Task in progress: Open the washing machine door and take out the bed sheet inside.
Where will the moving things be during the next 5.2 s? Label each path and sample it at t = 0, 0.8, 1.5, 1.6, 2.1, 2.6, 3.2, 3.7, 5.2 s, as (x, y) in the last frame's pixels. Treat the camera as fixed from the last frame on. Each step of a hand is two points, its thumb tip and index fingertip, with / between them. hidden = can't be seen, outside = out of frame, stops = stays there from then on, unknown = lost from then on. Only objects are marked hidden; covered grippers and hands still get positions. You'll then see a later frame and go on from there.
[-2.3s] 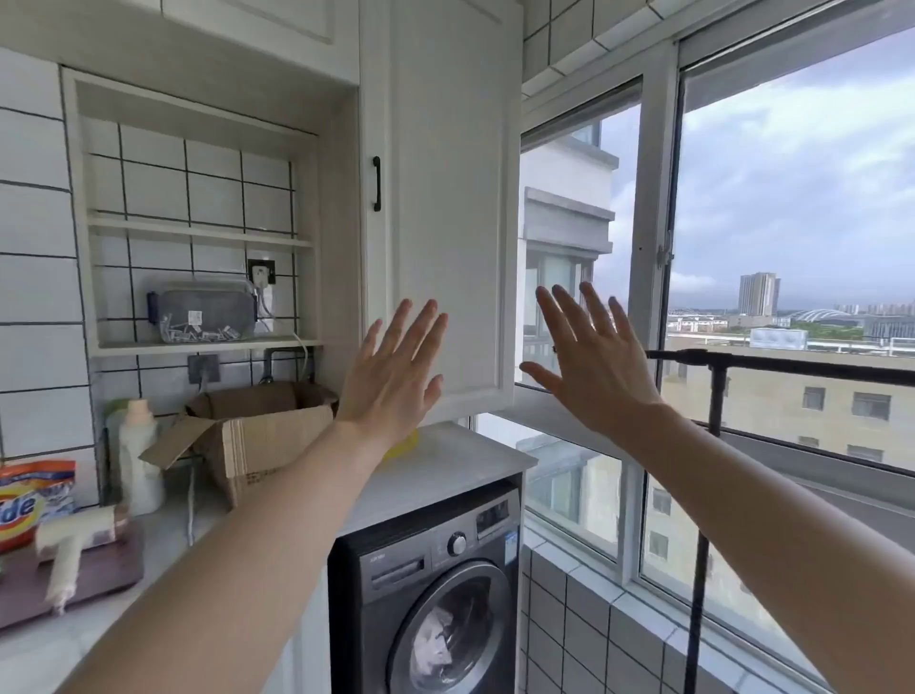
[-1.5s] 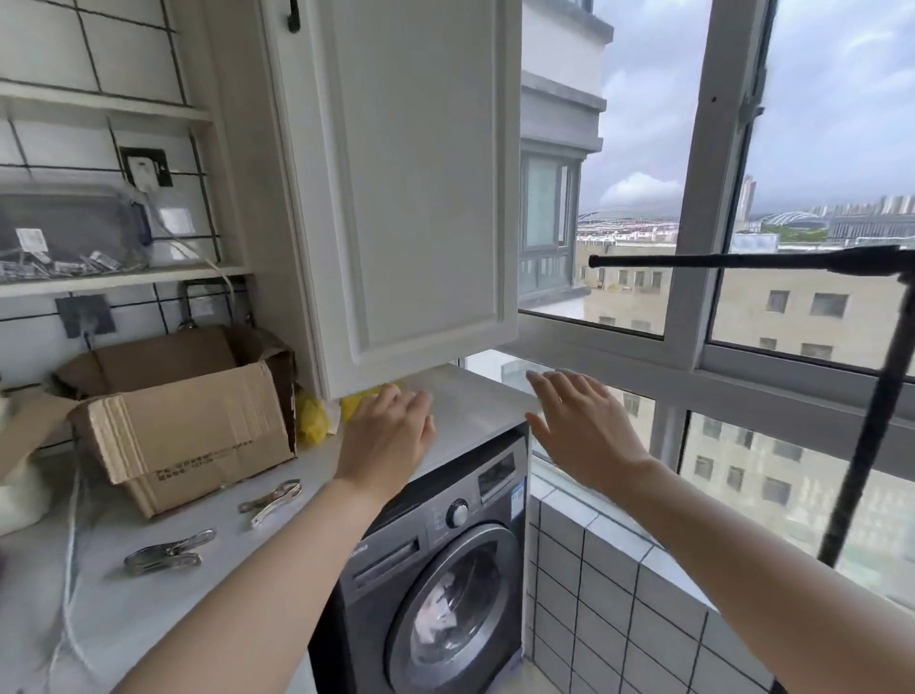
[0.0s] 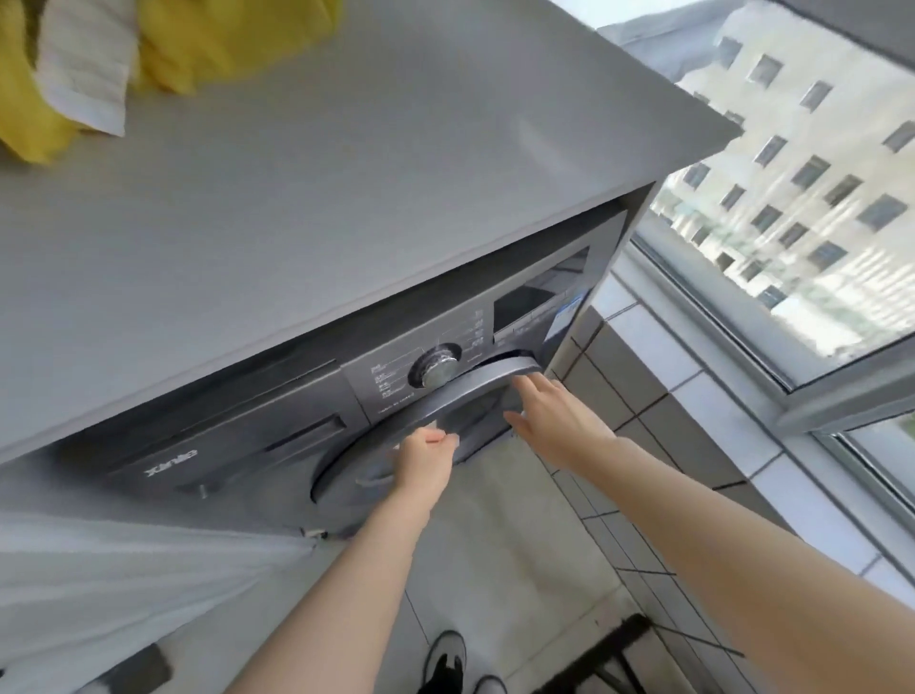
round washing machine door: (422, 441) (416, 448) (451, 542) (444, 562) (384, 626) (336, 635) (301, 650) (265, 672) (265, 672)
pale pink bed sheet with blue trim: (406, 412) (406, 412) (406, 412) (406, 412) (406, 412) (406, 412) (406, 412) (406, 412) (402, 433)
left hand: (456, 439)/(455, 443) (457, 397)/(468, 414) (467, 551)/(470, 562) (455, 584)/(461, 596) outside outside (346, 641)/(348, 600) (415, 486)/(405, 467) (405, 448)/(388, 463)
right hand: (506, 410)/(513, 379) (508, 392)/(502, 365) (545, 589)/(538, 571) (538, 629)/(532, 613) outside outside (459, 639)/(471, 621) (460, 470)/(469, 454) (420, 472)/(428, 467)

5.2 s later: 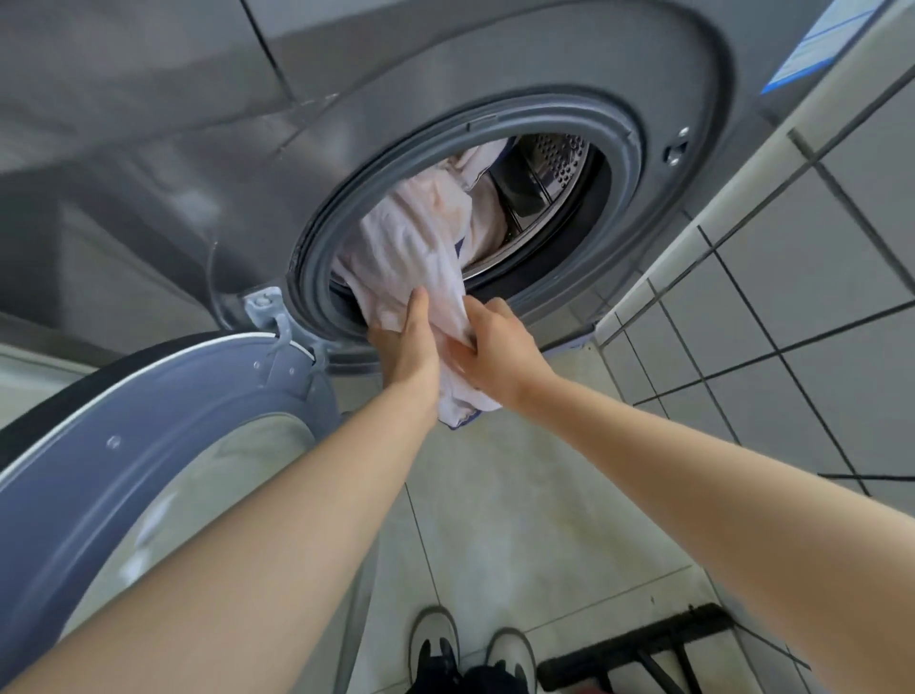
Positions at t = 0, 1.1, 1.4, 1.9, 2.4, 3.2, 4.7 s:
pale pink bed sheet with blue trim: (422, 265) (418, 474) (420, 466) (437, 451) (430, 453) (444, 454) (453, 451)
left hand: (422, 292)/(394, 320) (423, 601)/(427, 582) (421, 614)/(428, 601) (418, 551)/(378, 510) (438, 548)/(412, 496) (405, 609)/(406, 583) (439, 633)/(419, 596)
right hand: (443, 339)/(460, 335) (467, 376)/(495, 390) (456, 385)/(481, 397) (607, 435)/(615, 487) outside (541, 460)/(546, 462) (544, 462)/(543, 457)

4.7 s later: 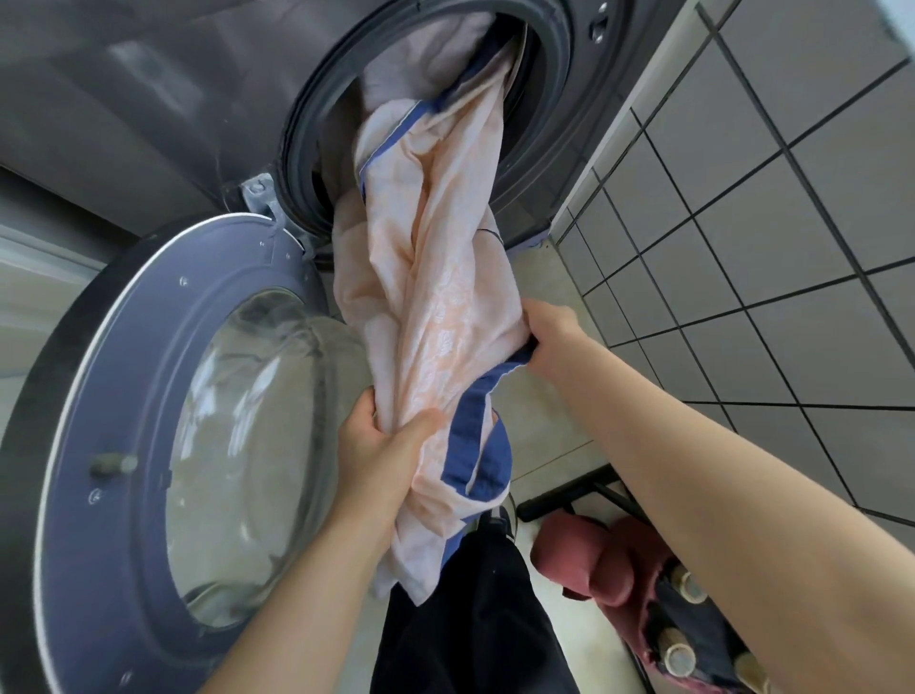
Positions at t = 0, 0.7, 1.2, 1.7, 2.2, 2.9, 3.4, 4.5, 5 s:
pale pink bed sheet with blue trim: (433, 301) (443, 289) (438, 290) (441, 292) (434, 301) (397, 327) (329, 419) (322, 496) (343, 407)
left hand: (436, 416)/(419, 396) (473, 358)/(450, 370) (453, 421)/(432, 388) (441, 425)/(425, 396) (469, 399)/(440, 375) (484, 499)/(446, 451) (466, 598)/(448, 501) outside (111, 362)/(314, 402)
right hand: (505, 311)/(504, 308) (518, 425)/(495, 408) (553, 338)/(566, 335) (556, 276)/(541, 275) (530, 421)/(490, 398) (512, 338)/(538, 341) (280, 339)/(396, 363) (317, 401)/(399, 380) (318, 445)/(372, 197)

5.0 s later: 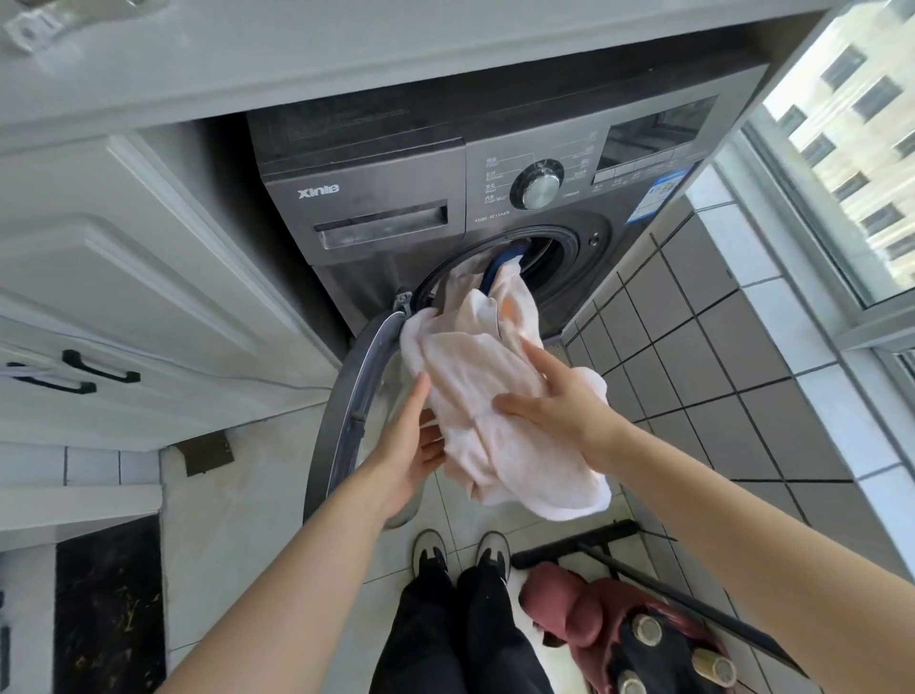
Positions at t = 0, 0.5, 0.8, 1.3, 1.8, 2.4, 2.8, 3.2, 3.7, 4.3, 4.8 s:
pale pink bed sheet with blue trim: (486, 393) (465, 407) (444, 392) (417, 455) (398, 487) (389, 448) (398, 447) (401, 448) (387, 449) (386, 445) (419, 439)
left hand: (439, 369)/(457, 399) (486, 396)/(479, 407) (462, 423)/(449, 415) (430, 527)/(430, 498) (346, 580)/(335, 544) (324, 500)/(323, 471) (448, 505)/(388, 380) (382, 478)/(378, 449) (376, 499)/(365, 461) (342, 472)/(321, 432) (416, 502)/(380, 386)
right hand: (491, 395)/(504, 336) (473, 479)/(472, 411) (515, 435)/(500, 349) (433, 438)/(365, 373) (433, 488)/(414, 449) (465, 404)/(403, 372) (446, 441)/(394, 403) (442, 473)/(391, 411) (453, 445)/(354, 393) (464, 415)/(434, 381) (486, 401)/(457, 369)

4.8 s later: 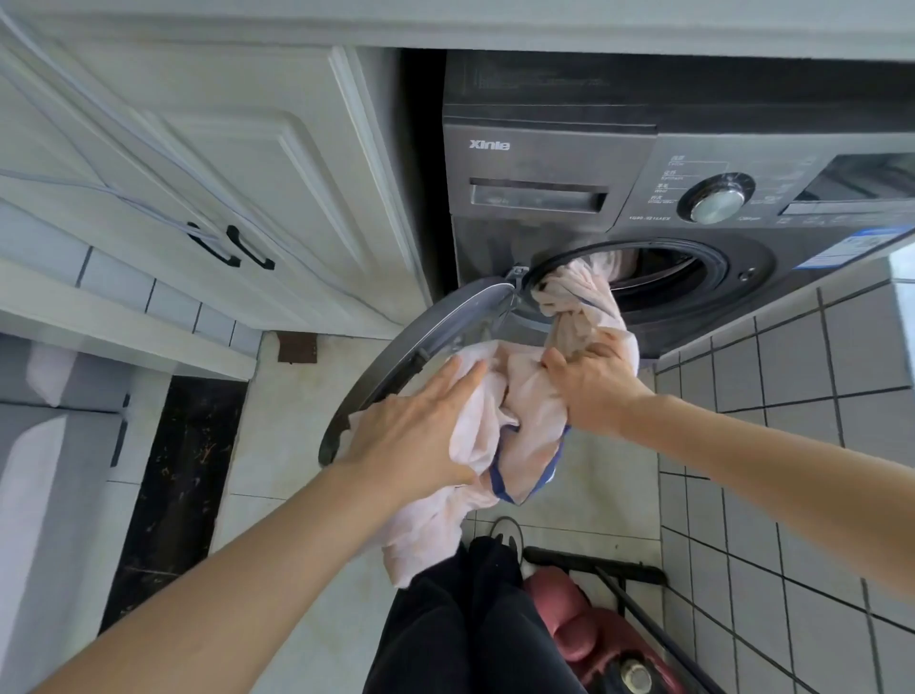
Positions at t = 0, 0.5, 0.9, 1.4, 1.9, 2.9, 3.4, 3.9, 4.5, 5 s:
pale pink bed sheet with blue trim: (497, 412) (499, 419) (473, 408) (452, 405) (487, 412) (515, 427) (478, 421) (446, 415) (522, 423) (555, 420)
left hand: (480, 469)/(484, 351) (505, 439)/(500, 406) (453, 443)/(451, 418) (424, 438)/(413, 417) (424, 454)/(434, 362) (514, 437)/(508, 389) (414, 455)/(435, 426) (374, 454)/(407, 397) (460, 466)/(470, 328) (614, 470)/(543, 344)
right hand: (572, 401)/(554, 360) (521, 443)/(516, 395) (536, 445)/(494, 353) (517, 400)/(483, 349) (620, 358)/(600, 343) (532, 451)/(532, 371) (514, 442)/(481, 350) (507, 412)/(496, 368) (678, 334)/(648, 294) (698, 340)/(668, 311)

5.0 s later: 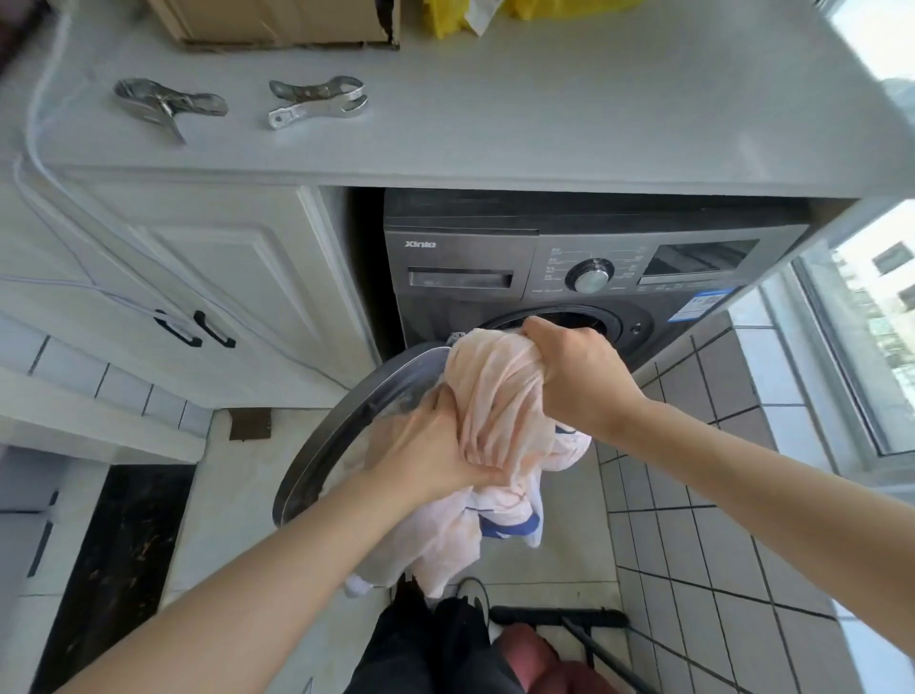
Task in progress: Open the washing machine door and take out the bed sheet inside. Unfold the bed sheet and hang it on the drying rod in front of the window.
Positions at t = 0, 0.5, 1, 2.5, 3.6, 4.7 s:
pale pink bed sheet with blue trim: (479, 444) (455, 411) (442, 322) (466, 191) outside hidden
left hand: (523, 476)/(469, 388) (416, 363)/(428, 336) (403, 188)/(441, 167) (320, 8)/outside unknown
right hand: (569, 375)/(545, 356) (513, 387)/(520, 327) (477, 335)/(485, 242) (791, 246)/(676, 163) unknown

